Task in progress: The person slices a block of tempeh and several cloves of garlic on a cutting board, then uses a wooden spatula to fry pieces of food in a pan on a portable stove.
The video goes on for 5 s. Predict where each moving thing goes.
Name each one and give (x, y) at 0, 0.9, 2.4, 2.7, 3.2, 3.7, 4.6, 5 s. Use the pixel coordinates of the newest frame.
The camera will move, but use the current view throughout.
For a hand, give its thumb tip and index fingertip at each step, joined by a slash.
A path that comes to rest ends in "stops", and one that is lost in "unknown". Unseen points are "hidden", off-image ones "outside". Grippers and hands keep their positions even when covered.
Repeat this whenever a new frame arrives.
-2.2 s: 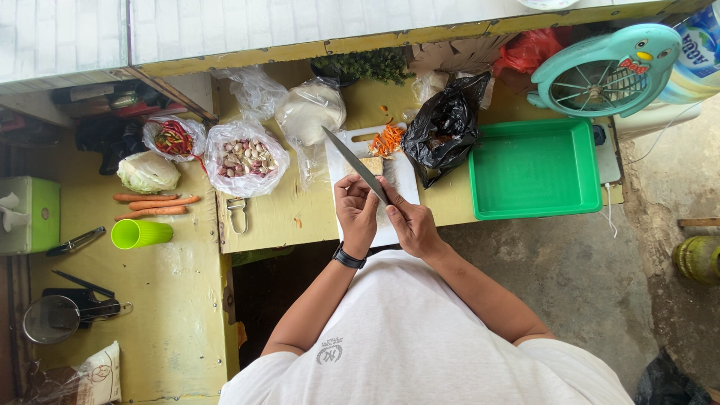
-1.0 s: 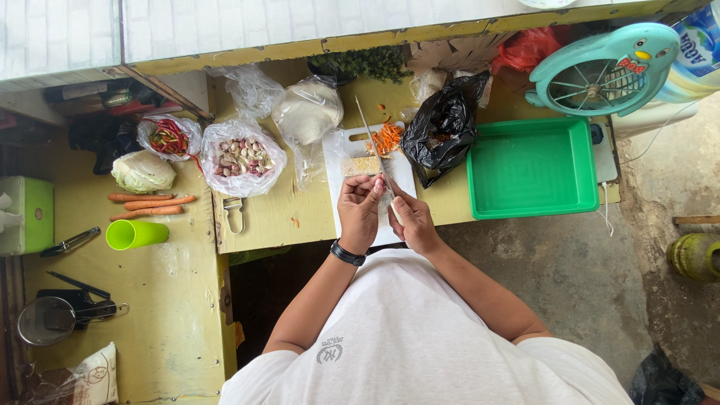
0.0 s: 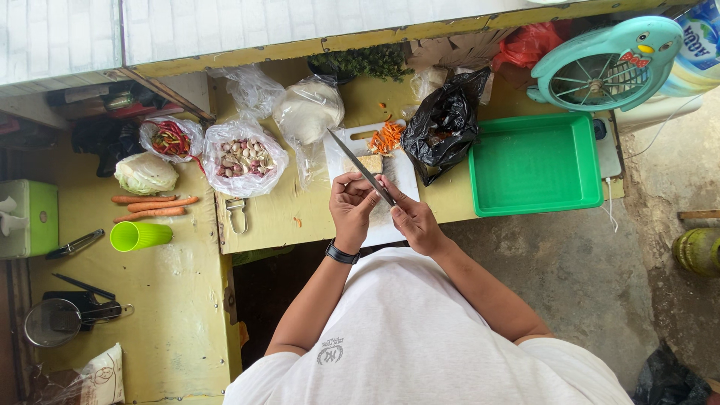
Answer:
kitchen knife with white handle: (372, 181) (381, 166) (368, 183) (370, 178) (375, 180) (385, 163) (446, 131) (431, 133)
left hand: (377, 192)/(360, 176) (382, 190)/(381, 178) (375, 190)/(374, 182) (375, 190)/(374, 182) (378, 190)/(377, 180) (372, 185)/(375, 177) (367, 180)/(368, 174) (370, 182)/(369, 175)
right hand: (394, 208)/(385, 178) (398, 200)/(387, 179) (391, 209)/(385, 178) (392, 204)/(386, 177) (396, 205)/(386, 178) (405, 192)/(384, 183) (450, 130)/(442, 129) (434, 151)/(429, 144)

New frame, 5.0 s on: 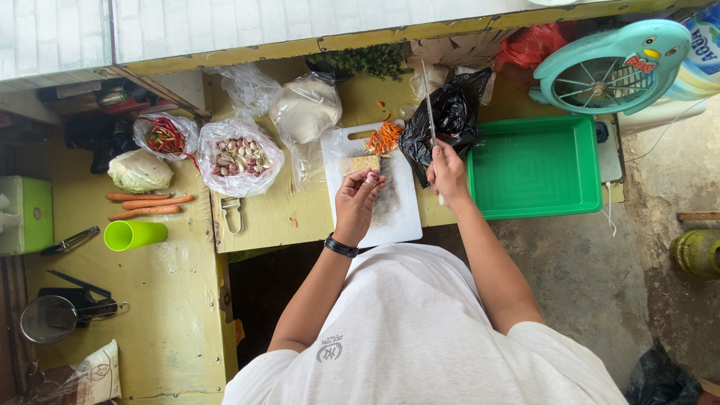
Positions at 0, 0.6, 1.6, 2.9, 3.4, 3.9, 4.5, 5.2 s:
kitchen knife with white handle: (432, 129) (361, 183) (369, 181) (379, 177) (370, 181) (385, 165) (383, 177) (371, 179)
right hand: (435, 148)/(430, 140) (385, 209)/(387, 171) (388, 209)/(384, 177) (395, 202)/(384, 179) (391, 208)/(386, 179) (402, 196)/(386, 179) (397, 202)/(389, 176) (390, 207)/(386, 176)

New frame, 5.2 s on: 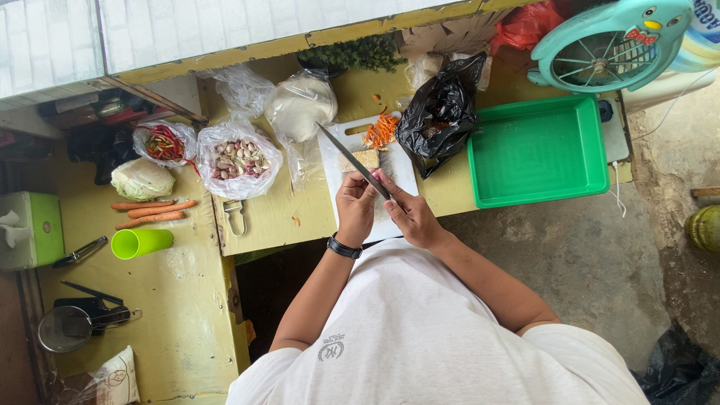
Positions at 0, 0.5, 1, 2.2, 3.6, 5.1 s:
kitchen knife with white handle: (367, 175) (385, 160) (362, 183) (364, 178) (376, 160) (428, 131)
small purple shallot: (375, 174) (375, 178) (372, 178) (373, 177) (377, 176) (383, 158)
left hand: (375, 182)/(371, 175) (374, 182)/(373, 174) (369, 186)/(369, 172) (370, 183)/(372, 174) (377, 183)/(375, 168) (380, 162)/(383, 152)
right hand: (388, 203)/(382, 172) (402, 189)/(380, 179) (386, 208)/(385, 171) (386, 204)/(380, 174) (396, 192)/(382, 176) (428, 141)/(426, 129)

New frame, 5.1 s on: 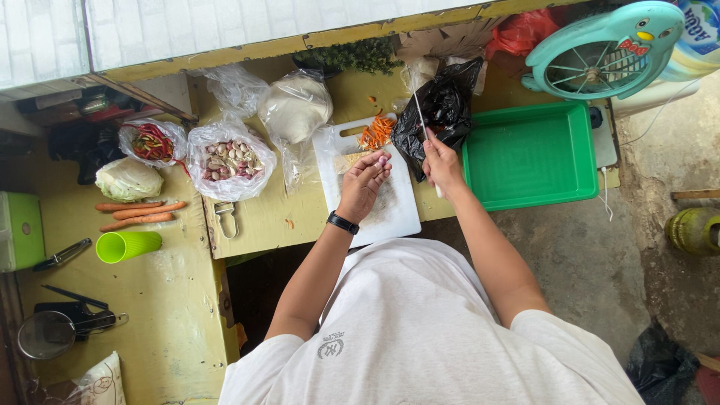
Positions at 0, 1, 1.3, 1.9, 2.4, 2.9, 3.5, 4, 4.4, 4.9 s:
kitchen knife with white handle: (425, 133) (385, 160) (427, 134) (420, 153) (369, 175) (340, 175) (335, 174) (339, 173) (357, 177) (372, 194)
small purple shallot: (382, 162) (387, 173) (391, 192) (359, 189) (351, 185) stops
small purple shallot: hidden hidden hidden hidden hidden hidden hidden (214, 171) (263, 178) (366, 191)
left hand: (377, 165)/(380, 154) (387, 176)/(387, 169) (392, 194)/(394, 188) (357, 186)/(356, 181) (275, 193)/(266, 185) (226, 179)/(211, 174) (225, 172)/(218, 164) (222, 169)/(217, 166) (262, 177)/(255, 179) (365, 193)/(366, 184)
right hand: (425, 143)/(423, 131) (400, 184)/(397, 164) (430, 145)/(428, 140) (426, 180)/(440, 156) (386, 199)/(392, 171) (344, 201)/(351, 180) (336, 202)/(345, 183) (340, 201)/(349, 183) (358, 196)/(355, 185) (392, 219)/(390, 194)

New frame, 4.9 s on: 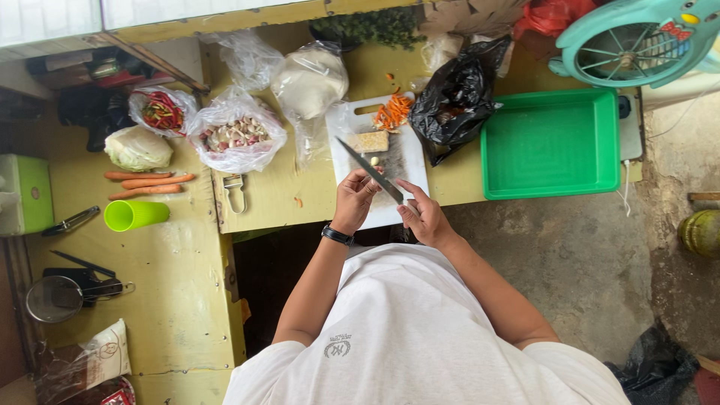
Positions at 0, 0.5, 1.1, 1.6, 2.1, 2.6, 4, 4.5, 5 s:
kitchen knife with white handle: (380, 181) (407, 184) (418, 153) (453, 119) (451, 116) (392, 160) (400, 155) (396, 163) (417, 152)
small purple shallot: (374, 178) (407, 180) (411, 174) (403, 168) (395, 164) (401, 162) (398, 168) stops
left hand: (373, 180)/(374, 170) (404, 186)/(408, 179) (405, 174)/(410, 171) (397, 168)/(399, 161) (389, 162)/(395, 156) (388, 164)/(395, 161) (394, 168)/(394, 162) (396, 174)/(393, 168) (392, 170)/(396, 160)
right hand: (399, 208)/(398, 183) (428, 207)/(423, 175) (432, 183)/(419, 181) (457, 138)/(444, 141) (450, 125)/(447, 130) (415, 189)/(414, 155) (418, 189)/(404, 164) (413, 193)/(409, 163) (432, 181)/(408, 169)

